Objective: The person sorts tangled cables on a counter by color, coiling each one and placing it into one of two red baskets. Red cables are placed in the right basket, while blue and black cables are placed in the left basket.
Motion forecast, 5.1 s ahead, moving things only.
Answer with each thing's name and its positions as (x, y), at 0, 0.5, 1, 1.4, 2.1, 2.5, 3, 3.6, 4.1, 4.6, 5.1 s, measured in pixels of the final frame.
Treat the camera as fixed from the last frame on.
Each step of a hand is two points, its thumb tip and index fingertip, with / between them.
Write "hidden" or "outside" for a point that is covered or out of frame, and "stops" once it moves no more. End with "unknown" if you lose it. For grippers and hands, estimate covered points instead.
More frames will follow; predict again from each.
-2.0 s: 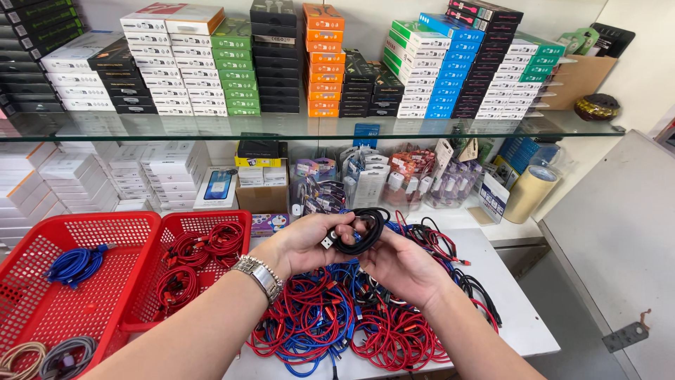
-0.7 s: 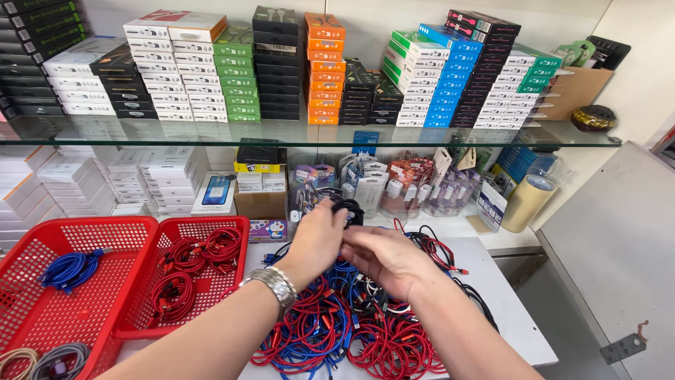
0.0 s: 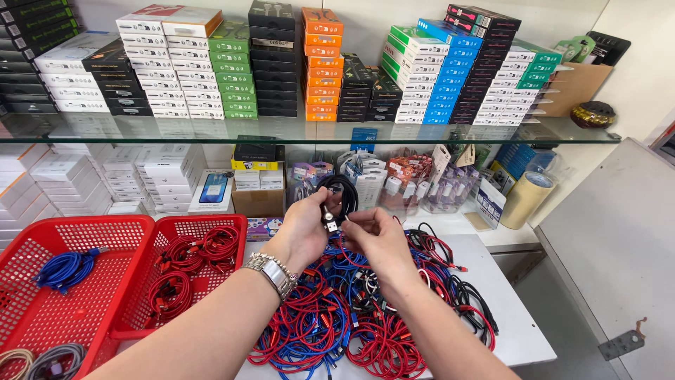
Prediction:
black USB cable: (337, 201) (348, 216) (353, 218) (350, 238) (344, 238) (335, 234) (315, 231) (315, 231) (263, 234) (84, 291) (25, 357)
left hand: (323, 188)/(331, 193) (337, 201)/(350, 212) (341, 214)/(349, 212) (343, 223)/(350, 212) (345, 201)/(348, 205) (342, 204)/(338, 208) (307, 218)/(308, 208) (315, 220)/(311, 210) (254, 219)/(257, 209) (19, 286)/(17, 284) outside
right hand: (344, 225)/(348, 221) (362, 204)/(361, 199) (365, 213)/(368, 204) (348, 224)/(341, 209) (353, 232)/(341, 231) (336, 239)/(334, 241) (319, 229)/(317, 220) (323, 219)/(321, 211) (278, 229)/(273, 220) (89, 283)/(86, 274) (13, 345)/(23, 331)

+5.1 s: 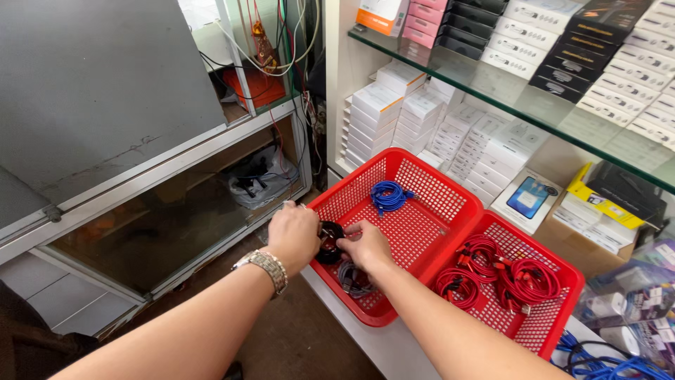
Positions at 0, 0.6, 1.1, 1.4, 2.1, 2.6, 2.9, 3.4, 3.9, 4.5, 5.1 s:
left hand: (313, 239)/(307, 236) (387, 219)/(381, 224) (610, 320)/(595, 316) outside outside outside outside outside outside outside/(638, 341) outside
right hand: (341, 242)/(347, 233) (392, 221)/(390, 216) (608, 322)/(596, 312) outside outside outside outside unknown

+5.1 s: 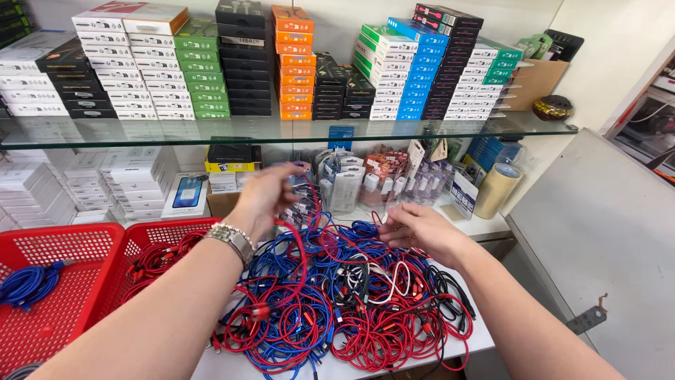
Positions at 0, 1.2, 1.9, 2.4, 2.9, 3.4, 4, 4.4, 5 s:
red multi-plug charging cable: (304, 234) (313, 185) (328, 232) (342, 221) (357, 220) (326, 240) (325, 198) (336, 170) (327, 208)
left hand: (290, 166)/(300, 172) (238, 174)/(247, 179) (317, 211)/(328, 216) (292, 200)/(299, 196) (350, 212)/(352, 219) (333, 227)/(330, 236) (323, 192)/(325, 214) (283, 165)/(292, 173) (331, 200)/(343, 213)
right hand: (390, 212)/(385, 224) (407, 196)/(392, 204) (354, 250)/(358, 259) (424, 249)/(428, 250) (381, 222)/(371, 221) (356, 221)/(353, 212) (364, 188)/(357, 200) (394, 188)/(387, 198) (365, 218)/(360, 221)

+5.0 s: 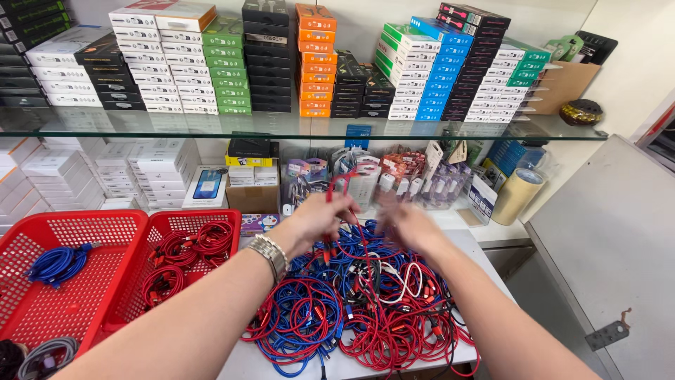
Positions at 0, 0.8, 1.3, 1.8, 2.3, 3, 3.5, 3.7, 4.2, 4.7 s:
red multi-plug charging cable: (344, 206) (324, 216) (340, 213) (343, 197) (305, 197) (358, 204) (328, 198) (348, 206) (329, 197) (350, 196)
left hand: (349, 198)/(359, 211) (310, 187)/(316, 197) (302, 180)/(314, 190) (341, 181)/(332, 209) (289, 153)/(300, 150) (352, 178)/(361, 208) (337, 164)/(347, 175) (345, 200)/(346, 227) (336, 169)/(345, 176) (343, 155)/(352, 165)
right hand: (381, 217)/(376, 220) (404, 248)/(397, 250) (431, 256)/(432, 282) (364, 226)/(367, 194) (336, 254)/(335, 261) (403, 171)/(395, 185) (349, 241)/(333, 257) (407, 179)/(392, 184) (344, 246)/(330, 261) (385, 213)/(377, 221)

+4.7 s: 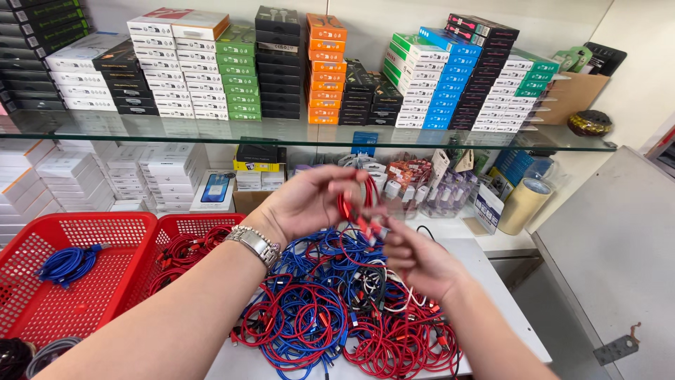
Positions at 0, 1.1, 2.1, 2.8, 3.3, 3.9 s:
red multi-plug charging cable: (358, 203) (349, 199) (339, 213) (359, 233) (357, 223) (341, 220)
left hand: (352, 163)/(361, 172) (358, 188)/(356, 198) (346, 196)/(352, 208) (361, 219)/(363, 229) (353, 219)/(347, 217) (337, 214)/(337, 222)
right hand: (392, 221)/(384, 228) (339, 250)/(328, 254) (357, 215)/(347, 212) (378, 217)/(379, 217) (364, 219)/(370, 214) (367, 224)/(352, 218)

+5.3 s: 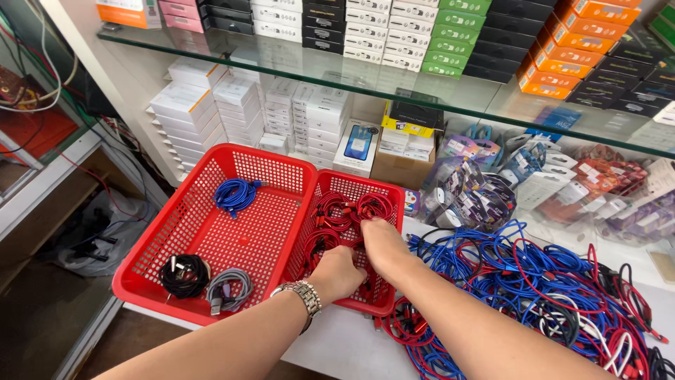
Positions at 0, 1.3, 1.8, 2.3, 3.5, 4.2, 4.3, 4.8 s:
red multi-plug charging cable: (361, 272) (463, 311) (463, 311) (463, 311) hidden hidden hidden hidden
red charging cable: hidden (554, 293) (645, 314) outside hidden hidden hidden hidden
blue charging cable: hidden (625, 299) (595, 293) (548, 259) (573, 276) (590, 260) (600, 254) (632, 278)
left hand: (363, 274)/(353, 263) (578, 218)/(586, 229) (590, 295)/(564, 268) (537, 249)/(533, 247) (592, 250)/(581, 255) (492, 233)/(487, 239) (492, 233)/(482, 228) (605, 291)/(590, 289)
right hand: (369, 233)/(367, 231) (618, 316)/(576, 330) (671, 300)/(636, 274) outside (622, 295)/(631, 255) outside/(671, 272) outside/(662, 269) outside/(670, 274)

